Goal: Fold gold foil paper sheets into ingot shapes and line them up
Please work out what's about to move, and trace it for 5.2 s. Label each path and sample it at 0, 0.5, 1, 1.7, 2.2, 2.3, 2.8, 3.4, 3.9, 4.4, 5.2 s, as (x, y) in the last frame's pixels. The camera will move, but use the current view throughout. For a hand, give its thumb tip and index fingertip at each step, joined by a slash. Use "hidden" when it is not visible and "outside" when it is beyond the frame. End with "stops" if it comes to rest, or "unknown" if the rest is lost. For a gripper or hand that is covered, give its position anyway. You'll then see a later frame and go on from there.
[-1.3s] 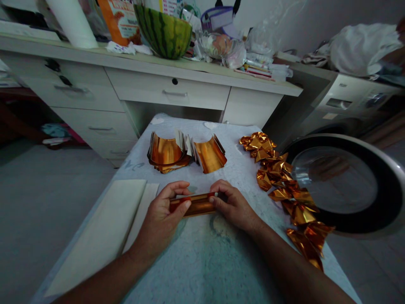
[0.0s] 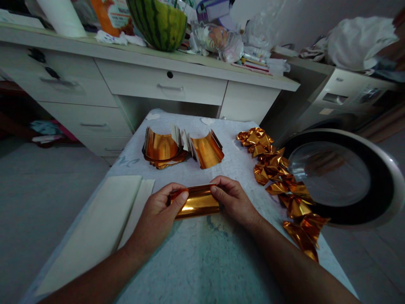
gold foil paper sheet: (197, 201) (197, 202) (197, 202) (197, 202) (198, 201) (198, 201) (198, 200) (199, 198) (202, 199) stops
left hand: (189, 193)/(189, 196) (189, 192)/(189, 196) (188, 192)/(188, 196) (189, 193)/(189, 196) (189, 192)/(189, 194) (189, 192)/(189, 195) (189, 192)/(188, 195) (187, 191)/(188, 194) (192, 195)/(192, 199) (192, 189)/(194, 187) (196, 194)/(201, 194)
right hand: (210, 188)/(211, 193) (210, 188)/(212, 193) (209, 189)/(212, 192) (211, 188)/(212, 192) (211, 187)/(212, 192) (212, 186)/(212, 192) (211, 185)/(212, 192) (213, 185)/(212, 192) (216, 183)/(212, 187) stops

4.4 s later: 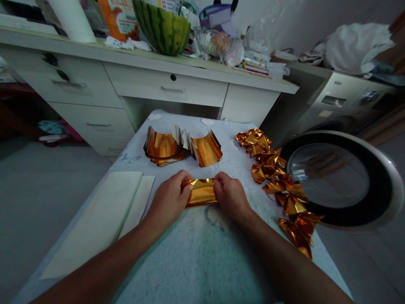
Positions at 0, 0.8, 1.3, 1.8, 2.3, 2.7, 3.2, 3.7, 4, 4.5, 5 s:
left hand: (191, 186)/(192, 185) (194, 191)/(200, 192) (203, 199)/(209, 197) (204, 201)/(209, 196) (202, 202)/(208, 196) (201, 202)/(209, 194) (201, 204)/(211, 194) stops

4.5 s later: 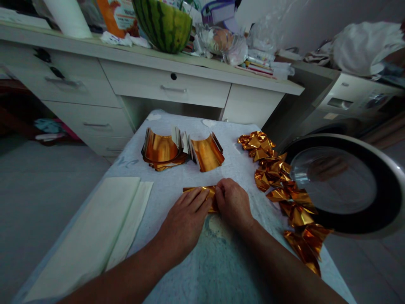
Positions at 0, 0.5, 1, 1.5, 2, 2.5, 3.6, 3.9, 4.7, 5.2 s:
left hand: (204, 211)/(212, 199) (204, 211)/(213, 199) (207, 211)/(215, 199) (197, 206)/(199, 210) (189, 211)/(198, 208) (186, 211)/(198, 208) (184, 212)/(198, 209) (187, 211)/(195, 209) (174, 217)/(195, 212) (192, 220)/(197, 206)
right hand: (219, 187)/(218, 192) (219, 187)/(218, 192) (216, 192)/(210, 193) (213, 200)/(209, 197) (199, 208)/(208, 198) (208, 209)/(208, 192) (199, 208)/(208, 190) (198, 212)/(207, 184) (225, 215)/(210, 182) (214, 214)/(212, 204)

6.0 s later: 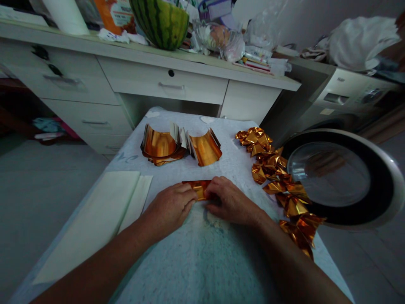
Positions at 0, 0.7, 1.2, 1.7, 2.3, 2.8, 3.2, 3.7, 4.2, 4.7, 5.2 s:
left hand: (194, 200)/(196, 206) (192, 200)/(190, 205) (190, 193)/(189, 199) (189, 194)/(185, 201) (187, 193)/(183, 201) (186, 194)/(182, 200) (185, 194)/(184, 199) (193, 204)/(200, 202) (193, 210)/(206, 200) (194, 210)/(207, 200) (187, 216)/(197, 208)
right hand: (212, 205)/(210, 201) (213, 195)/(212, 201) (212, 194)/(215, 198) (214, 193)/(217, 199) (215, 194)/(218, 199) (215, 195)/(219, 200) (215, 194)/(218, 199) (217, 193)/(219, 199) (217, 191)/(221, 197) (214, 187)/(210, 187) (211, 192)/(206, 191)

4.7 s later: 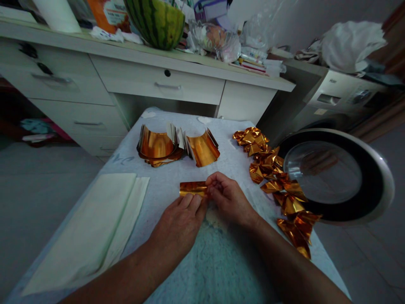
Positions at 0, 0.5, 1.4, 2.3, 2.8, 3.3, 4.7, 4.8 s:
left hand: (193, 211)/(205, 201) (185, 218)/(195, 209) (180, 220)/(185, 212) (178, 219)/(185, 212) (181, 218)/(191, 203) (180, 216)/(192, 204) (178, 217)/(187, 204) (178, 217)/(187, 203)
right hand: (212, 188)/(208, 188) (209, 193)/(204, 192) (195, 197)/(201, 185) (218, 196)/(217, 166) (214, 191)/(208, 178) (200, 195)/(197, 196) (204, 196)/(205, 178) (209, 195)/(209, 174)

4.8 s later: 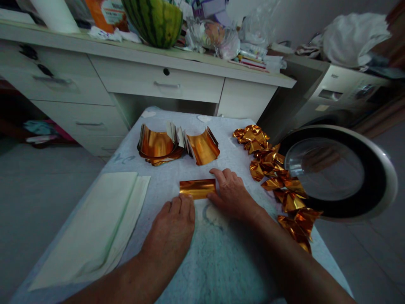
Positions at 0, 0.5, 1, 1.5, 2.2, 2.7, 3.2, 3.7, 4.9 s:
left hand: (179, 215)/(188, 201) (179, 214)/(189, 201) (184, 201)/(188, 200) (190, 188)/(177, 163) (190, 183)/(188, 172) (188, 179)/(190, 170) (189, 182)/(191, 174) (189, 181)/(190, 179) (187, 181)/(186, 185)
right hand: (210, 193)/(210, 173) (220, 191)/(215, 176) (212, 192)/(212, 190) (211, 184)/(214, 187) (211, 187)/(211, 178) (212, 183)/(215, 180) (215, 178)/(216, 178) (213, 183)/(216, 181) (215, 181)/(218, 179)

